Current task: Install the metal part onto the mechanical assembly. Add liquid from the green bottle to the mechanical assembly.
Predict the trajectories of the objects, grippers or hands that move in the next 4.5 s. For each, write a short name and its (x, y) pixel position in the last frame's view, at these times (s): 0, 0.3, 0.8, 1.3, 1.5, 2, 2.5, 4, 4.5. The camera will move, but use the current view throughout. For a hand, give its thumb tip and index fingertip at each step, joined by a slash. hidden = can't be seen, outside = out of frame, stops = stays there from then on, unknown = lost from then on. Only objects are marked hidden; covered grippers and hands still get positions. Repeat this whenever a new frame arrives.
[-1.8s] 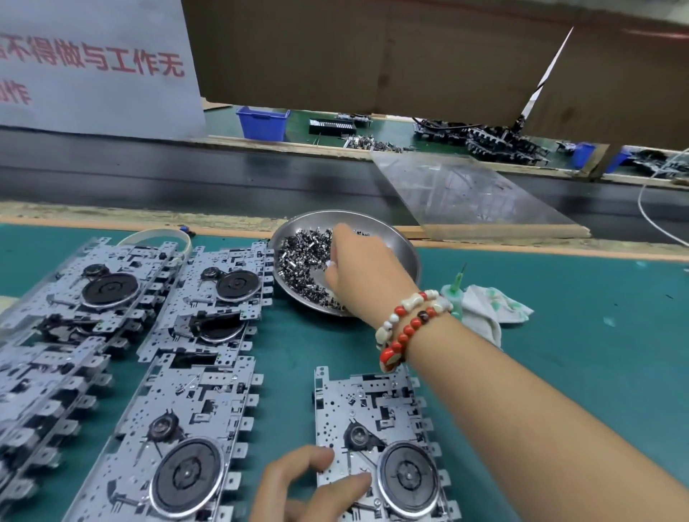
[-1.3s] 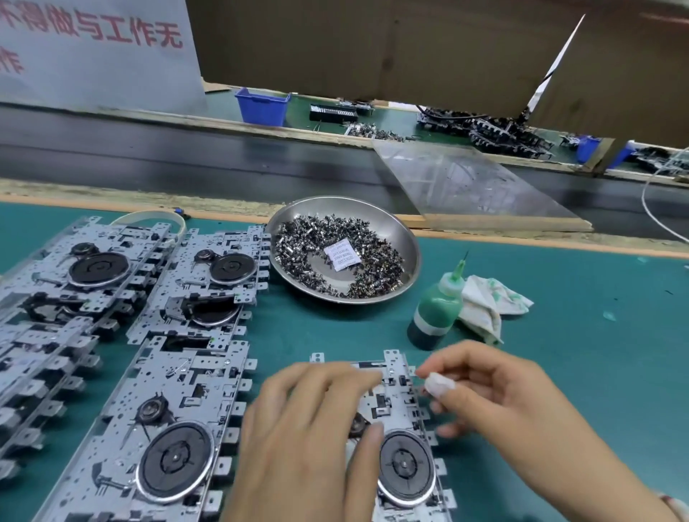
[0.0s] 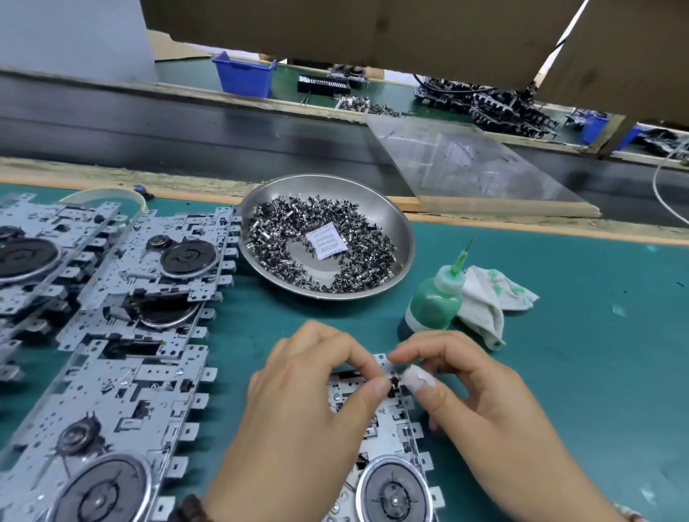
green squeeze bottle with needle tip: (433, 306) (433, 306) (433, 306) (433, 306) (433, 306) (433, 306) (434, 307) (454, 375) (454, 374)
left hand: (404, 381)/(396, 343) (395, 383)/(384, 390) (389, 376)/(385, 392) (385, 376)/(381, 391) (384, 378)/(381, 390) (376, 412)/(394, 403) (367, 385)/(413, 400) (447, 413)/(434, 357) (458, 428)/(440, 354)
right hand: (392, 379)/(384, 362) (393, 399)/(378, 378) (377, 388)/(381, 382) (381, 395)/(379, 389) (383, 396)/(377, 382) (381, 398)/(378, 377) (398, 331)/(417, 304) (412, 418)/(431, 356) (509, 385)/(423, 344)

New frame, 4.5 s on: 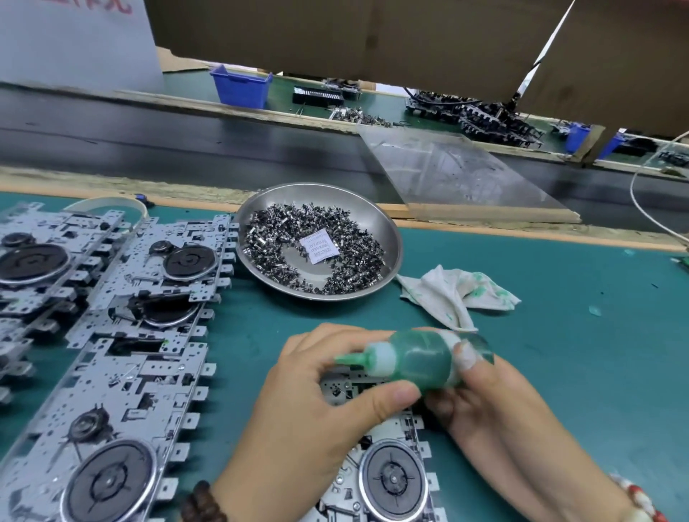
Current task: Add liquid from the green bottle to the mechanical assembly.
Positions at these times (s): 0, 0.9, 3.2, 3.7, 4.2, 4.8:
metal cassette mechanism with flywheel: (371, 447) (365, 448) (366, 463) stops
green squeeze bottle with needle tip: (425, 358) (521, 350) hidden hidden (490, 384) (506, 376)
left hand: (431, 408)/(419, 346) (336, 373)/(342, 368) (333, 369)/(336, 365) stops
right hand: (473, 368)/(405, 339) (512, 358)/(532, 368) unknown

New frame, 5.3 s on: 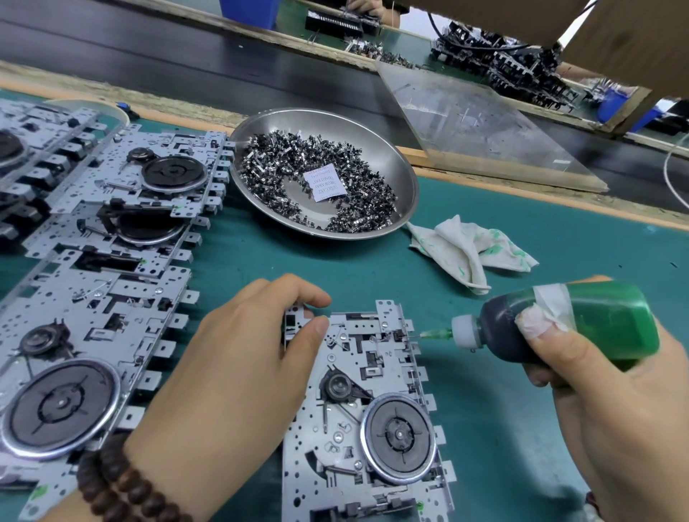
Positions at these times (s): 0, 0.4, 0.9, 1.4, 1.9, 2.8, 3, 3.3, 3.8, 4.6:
metal cassette mechanism with flywheel: (361, 409) (360, 409) (360, 410) (360, 410) (356, 421) (347, 422) (349, 422) (352, 421) (356, 458) (362, 298)
green squeeze bottle with needle tip: (558, 322) (559, 321) (553, 320) (554, 320) (514, 351) (479, 369) (481, 369) (480, 370) (522, 335) (483, 366)
left hand: (334, 312)/(338, 306) (335, 310)/(338, 307) (331, 309)/(339, 303) (333, 309)/(340, 303) (328, 299)/(334, 285) (318, 297)/(329, 277) (318, 298)/(329, 279) (317, 296)/(327, 279) (330, 346)/(310, 257) (303, 312)/(281, 224)
right hand: (556, 326)/(521, 303) (557, 329)/(516, 308) (554, 331)/(519, 306) (554, 332)/(520, 310) (530, 385)/(490, 351) (481, 422)/(431, 344) (480, 420)/(431, 334) (492, 435)/(431, 336) (605, 446)/(501, 336) (449, 407)/(478, 350)

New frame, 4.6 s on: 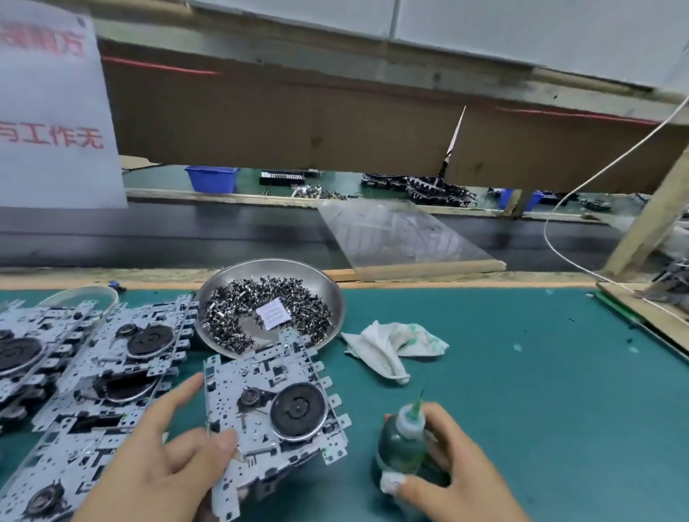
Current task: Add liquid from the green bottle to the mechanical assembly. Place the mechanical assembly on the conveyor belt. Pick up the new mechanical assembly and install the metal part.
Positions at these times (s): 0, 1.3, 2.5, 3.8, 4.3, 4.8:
metal cassette mechanism with flywheel: (269, 414) (401, 244) (391, 246) stops
metal cassette mechanism with flywheel: (135, 338) (135, 338) (135, 345) (265, 498) (241, 509) outside
small dark metal part: hidden hidden hidden (344, 262) (229, 405) (278, 421)
left hand: (245, 430)/(225, 366) (262, 230)/(269, 212) (185, 273)/(182, 283) (295, 389)/(305, 394) (273, 388)/(285, 407) (258, 387)/(276, 371)
right hand: (376, 491)/(390, 434) (416, 237)/(420, 246) (290, 338)/(282, 337) (349, 260)/(342, 264) (227, 421)/(224, 418) (275, 432)/(271, 429)

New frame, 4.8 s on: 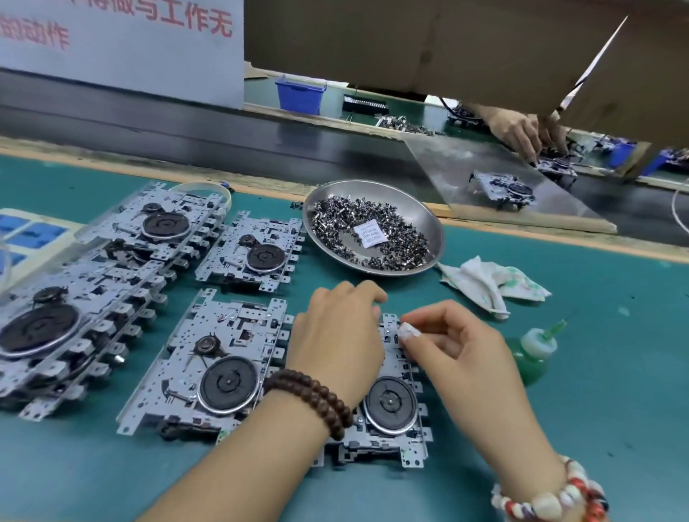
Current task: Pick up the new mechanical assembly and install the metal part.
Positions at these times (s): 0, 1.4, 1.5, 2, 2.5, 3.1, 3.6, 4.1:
metal cassette mechanism with flywheel: (371, 398) (352, 384) (351, 381) (352, 380) (351, 382) stops
small dark metal part: (399, 322) (384, 317) (383, 314) (380, 317) (381, 319) (381, 327) (379, 330) (381, 333)
left hand: (375, 291)/(387, 282) (365, 302)/(378, 303) (371, 302)/(383, 304) (383, 305)/(377, 317) (381, 310)/(378, 319) (382, 317)/(379, 325) stops
right hand: (394, 331)/(395, 326) (386, 321)/(382, 320) (384, 319)/(383, 315) (377, 330)/(377, 322) (380, 333)/(379, 322) (379, 332)/(377, 330) (380, 335)/(376, 337) (380, 342)/(376, 333)

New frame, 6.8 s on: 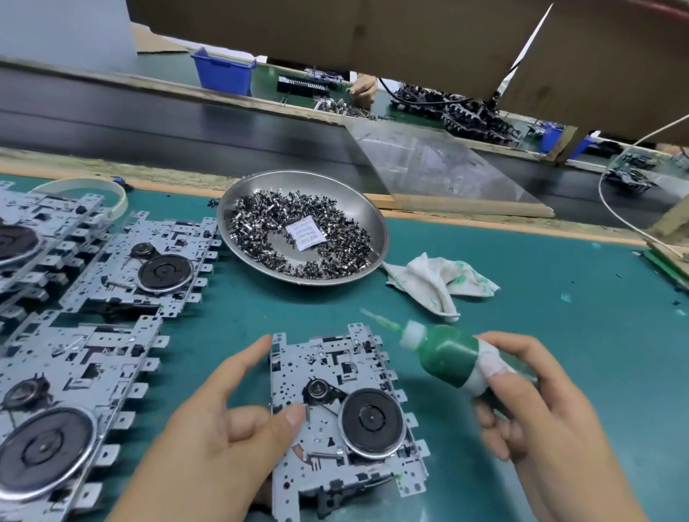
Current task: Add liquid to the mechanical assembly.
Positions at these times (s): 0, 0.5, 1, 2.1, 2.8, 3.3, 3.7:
green squeeze bottle with needle tip: (465, 361) (477, 319) (490, 328) hidden hidden hidden hidden
right hand: (466, 369)/(461, 346) (469, 322)/(475, 309) (490, 335)/(470, 323) unknown

